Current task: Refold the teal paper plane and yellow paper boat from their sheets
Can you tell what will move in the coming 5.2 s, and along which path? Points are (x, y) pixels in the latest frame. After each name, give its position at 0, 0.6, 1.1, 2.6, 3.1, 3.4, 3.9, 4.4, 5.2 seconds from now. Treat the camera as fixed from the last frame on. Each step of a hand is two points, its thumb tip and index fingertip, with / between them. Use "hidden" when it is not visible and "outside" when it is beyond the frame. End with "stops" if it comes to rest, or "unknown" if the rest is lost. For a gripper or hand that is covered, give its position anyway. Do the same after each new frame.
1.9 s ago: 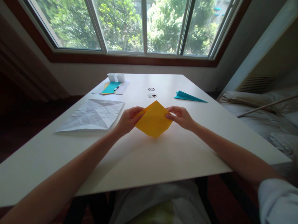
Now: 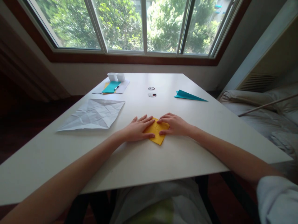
yellow origami paper: (157, 131) (152, 124) (160, 129) (157, 126) stops
left hand: (154, 135)/(156, 120) (147, 122)/(149, 119) (155, 139)/(160, 138) (146, 126)/(146, 123) (142, 129)/(144, 130) (151, 128)/(145, 129) (159, 135)/(156, 131) (162, 139)/(147, 135) (147, 129)/(142, 128)
right hand: (160, 134)/(157, 123) (162, 132)/(155, 134) (163, 125)/(159, 120) (169, 125)/(167, 121) (174, 125)/(167, 127) (166, 128)/(166, 127) (162, 133)/(159, 129) (163, 136)/(170, 131) (162, 130)/(170, 124)

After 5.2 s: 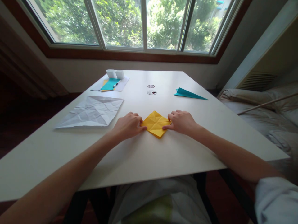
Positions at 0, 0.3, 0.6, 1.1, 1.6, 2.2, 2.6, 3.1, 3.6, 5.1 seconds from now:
yellow origami paper: (156, 124) (157, 122) (157, 122) (157, 118) (161, 112) (154, 123) stops
left hand: (146, 127)/(142, 125) (149, 125)/(144, 122) (150, 126)/(147, 117) (148, 123)/(149, 116) (144, 117)/(146, 116) (139, 127)/(145, 126) (143, 128)/(145, 127) (142, 122)/(143, 125) (143, 121)/(147, 117) (141, 122)/(148, 123)
right hand: (162, 128)/(170, 122) (163, 126)/(166, 117) (163, 126)/(165, 117) (164, 120)/(165, 114) (169, 113)/(168, 109) (172, 124)/(164, 123) (167, 126)/(165, 124) (166, 123)/(162, 121) (166, 120)/(160, 114) (169, 130)/(164, 123)

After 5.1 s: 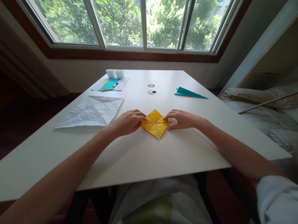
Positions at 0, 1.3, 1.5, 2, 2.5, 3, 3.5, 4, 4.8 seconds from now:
yellow origami paper: (156, 124) (154, 125) (154, 125) (154, 124) (155, 124) (154, 123) (152, 121) (154, 122) (154, 116)
left hand: (141, 122)/(148, 123) (148, 129)/(159, 127) (148, 129)/(159, 127) (148, 129)/(159, 126) (147, 129)/(158, 126) (145, 125)/(153, 121) (138, 118)/(146, 116) (142, 123)/(149, 121) (144, 114)/(144, 114)
right hand: (169, 130)/(164, 122) (162, 120)/(156, 118) (162, 119)/(156, 115) (161, 121)/(156, 114) (168, 123)/(163, 113) (168, 125)/(162, 123) (166, 122)/(162, 121) (166, 123)/(162, 121) (165, 113)/(163, 112)

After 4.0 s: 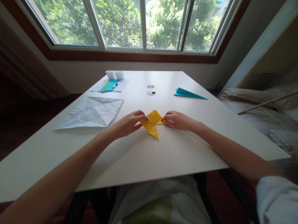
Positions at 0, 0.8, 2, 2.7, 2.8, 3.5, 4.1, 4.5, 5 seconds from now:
yellow origami paper: (153, 123) (153, 117) (157, 127) (159, 129) (159, 129) (156, 127) (154, 125) (155, 120) (156, 125)
left hand: (142, 124)/(148, 122) (143, 115)/(143, 115) (142, 124)/(144, 126) (145, 132)/(157, 132) (144, 132)/(158, 132) (144, 134)/(156, 132) (142, 125)/(145, 124) (146, 127)/(151, 126) (144, 124)/(151, 119)
right hand: (165, 124)/(162, 122) (164, 114)/(162, 113) (162, 127)/(157, 122) (162, 127)/(156, 125) (163, 127)/(156, 125) (166, 133)/(160, 136) (163, 133)/(160, 134) (162, 126)/(162, 124) (159, 128)/(157, 122)

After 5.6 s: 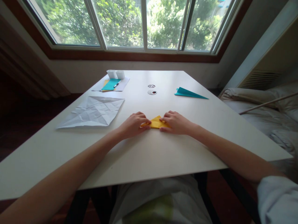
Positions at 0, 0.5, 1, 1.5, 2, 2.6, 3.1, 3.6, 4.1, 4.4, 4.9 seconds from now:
yellow origami paper: (156, 123) (156, 123) (157, 123) (156, 122) (156, 109) (156, 116) (157, 117) (156, 118) (156, 119) (158, 120) (159, 121)
left hand: (150, 127)/(151, 125) (151, 127)/(151, 126) (147, 125)/(149, 127) (150, 124)/(149, 127) (151, 117)/(151, 115) (156, 119)/(151, 112) (154, 119)/(153, 112) (151, 119)/(151, 110) (153, 117)/(153, 110) (155, 119)/(156, 107) (154, 118)/(155, 105)
right hand: (160, 129)/(160, 122) (161, 123)/(160, 122) (166, 127)/(160, 120) (160, 126)/(160, 123) (164, 111)/(164, 115) (157, 119)/(156, 120) (157, 118)/(155, 116) (159, 116)/(156, 114) (159, 117)/(156, 115) (159, 118)/(155, 115) (161, 114)/(157, 111)

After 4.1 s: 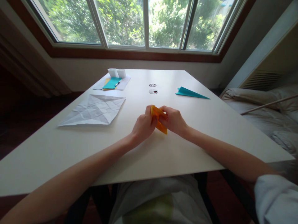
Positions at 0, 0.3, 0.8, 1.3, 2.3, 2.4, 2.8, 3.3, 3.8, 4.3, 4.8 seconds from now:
yellow origami paper: (158, 118) (160, 119) (161, 120) (155, 118) (154, 117) (154, 117) (157, 118) (158, 113) (156, 121) (157, 124) (157, 125)
left hand: (155, 116)/(154, 109) (156, 118)/(157, 107) (156, 117)/(156, 104) (153, 115)/(152, 111) (153, 114)/(154, 107) (154, 113)/(155, 106) (153, 117)/(157, 114) (149, 111)/(155, 112) (155, 118)/(155, 110) (155, 126)/(158, 116) (156, 129)/(155, 115)

